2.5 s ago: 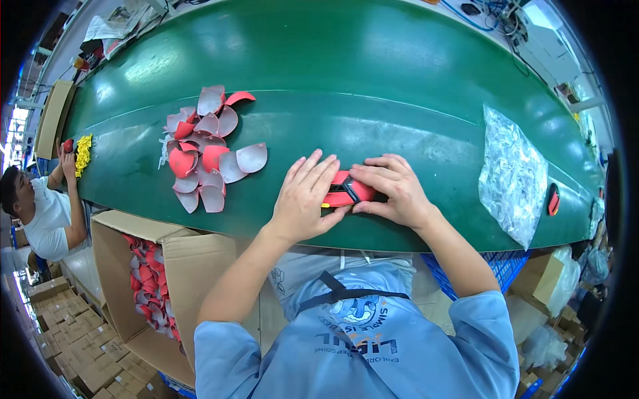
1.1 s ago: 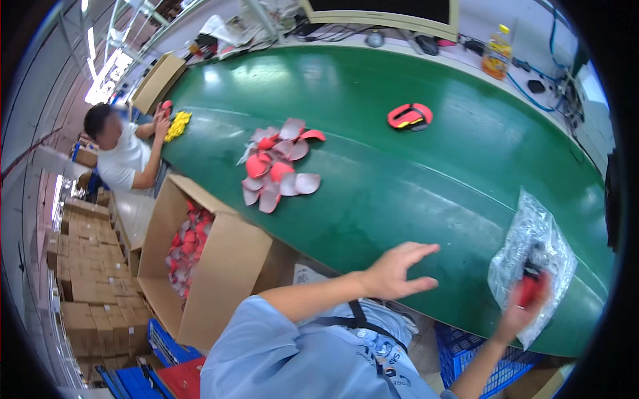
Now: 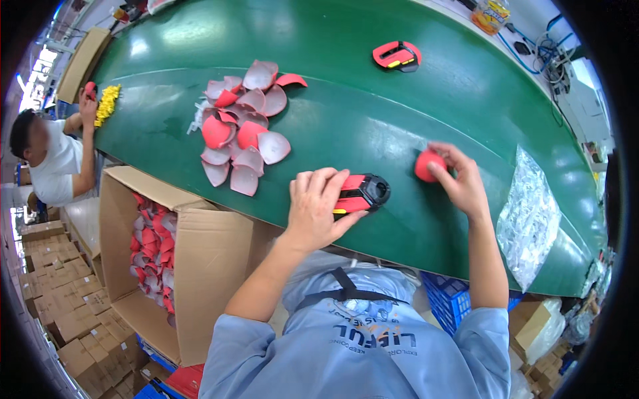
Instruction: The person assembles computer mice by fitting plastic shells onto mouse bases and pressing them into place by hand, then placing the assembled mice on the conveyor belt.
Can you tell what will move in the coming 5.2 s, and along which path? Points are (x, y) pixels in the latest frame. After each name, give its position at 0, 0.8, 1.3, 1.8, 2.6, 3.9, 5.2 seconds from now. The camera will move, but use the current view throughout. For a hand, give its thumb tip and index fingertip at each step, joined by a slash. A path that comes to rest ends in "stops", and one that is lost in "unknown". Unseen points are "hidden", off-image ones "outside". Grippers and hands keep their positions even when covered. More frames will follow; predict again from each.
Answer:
red and black computer mouse: (357, 194) (369, 190) (413, 195) (400, 198) (381, 191) (400, 191) (385, 200)
red mouse back shell: (429, 166) (436, 167) (436, 167) (436, 167) (436, 167) (436, 167) (416, 156)
small translucent plastic insert: hidden (525, 227) (468, 201) (521, 209) (409, 203) (398, 195) hidden
left hand: (359, 211)/(345, 171) (345, 198)/(337, 162) (375, 209)/(368, 165) (360, 200)/(351, 163) (374, 218)/(368, 180) (381, 214)/(394, 183) (364, 209)/(370, 179)
right hand: (433, 164)/(432, 141) (525, 225)/(527, 224) (469, 215)/(472, 209) (522, 197)/(519, 191) (403, 210)/(412, 207) (405, 203)/(407, 196) (423, 158)/(435, 124)

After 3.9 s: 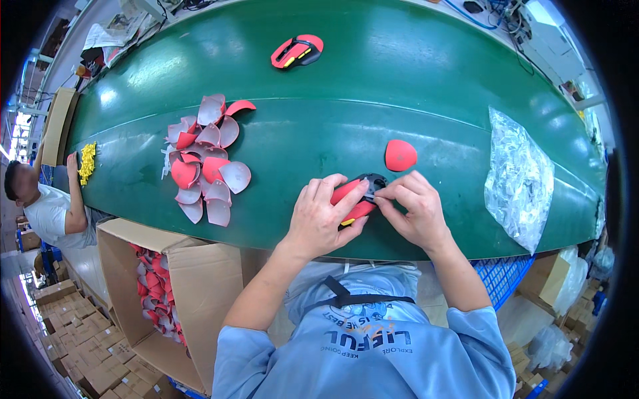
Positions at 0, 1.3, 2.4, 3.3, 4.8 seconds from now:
red and black computer mouse: (356, 197) (338, 201) (353, 197) (351, 200) (359, 202)
red mouse back shell: (400, 155) (381, 148) (374, 189) (369, 195) (371, 200)
left hand: (360, 216)/(364, 182) (341, 214)/(339, 183) (348, 218)/(338, 174) (350, 220)/(342, 175) (352, 221)/(364, 199)
right hand: (380, 200)/(380, 192) (392, 148)/(397, 109) (371, 208)/(362, 173) (371, 216)/(360, 179) (370, 221)/(364, 180)

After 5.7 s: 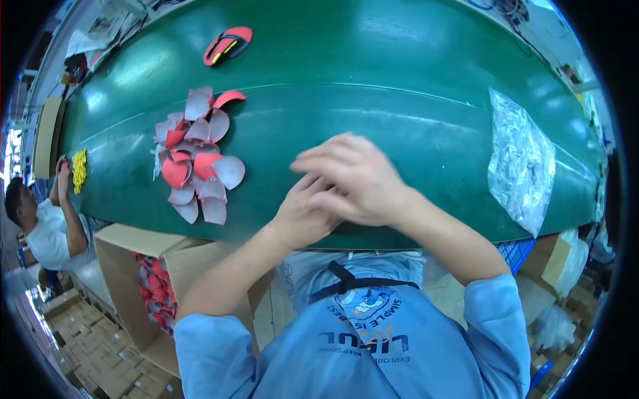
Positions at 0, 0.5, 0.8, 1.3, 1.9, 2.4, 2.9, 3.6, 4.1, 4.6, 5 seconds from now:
red and black computer mouse: hidden hidden (342, 180) (388, 179) (354, 14) stops
red mouse back shell: hidden hidden (355, 167) (402, 178) (365, 7) stops
left hand: (348, 208)/(361, 185) (341, 210)/(353, 186) (356, 193)/(347, 153) (394, 196)/(409, 153) (375, 101)/(367, 75) (409, 100)/(396, 81) (422, 111)/(408, 94) (192, 77)/(178, 78) (167, 161)/(165, 168) (189, 163)/(166, 119) (194, 155)/(174, 114)
right hand: (311, 201)/(301, 164) (318, 177)/(313, 158) (433, 168)/(425, 152) (409, 201)/(407, 153) (415, 135)/(410, 126) (435, 127)/(433, 124) (446, 132)/(444, 129) (437, 132)/(435, 127) (435, 132)/(435, 127) (445, 127)/(443, 124) (450, 128)/(450, 125)

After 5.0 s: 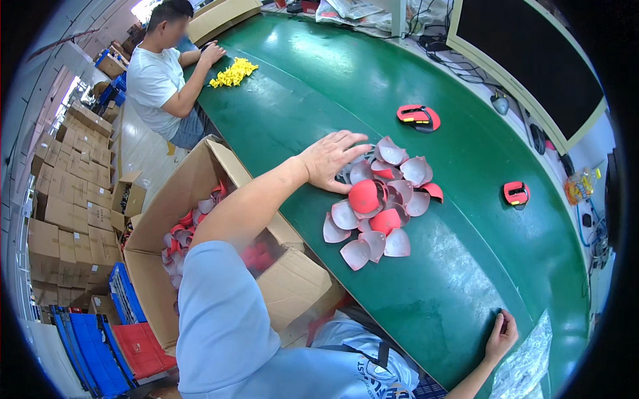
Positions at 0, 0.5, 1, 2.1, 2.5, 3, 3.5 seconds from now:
bunch of translucent plastic pieces: (348, 170) (349, 165) (353, 158) (370, 142) (396, 108) (538, 378) hidden
left hand: (351, 186)/(370, 145) (349, 176)/(369, 150) (350, 171)/(368, 144) (367, 142)/(360, 132) (385, 95)/(379, 94) (536, 381)/(540, 374) (529, 370)/(534, 353)
right hand: (501, 314)/(502, 312) (501, 316)/(502, 313) (499, 317)/(500, 315) (496, 320)/(498, 318) (484, 308)/(486, 305) (418, 385)/(423, 376) (436, 386)/(442, 382)

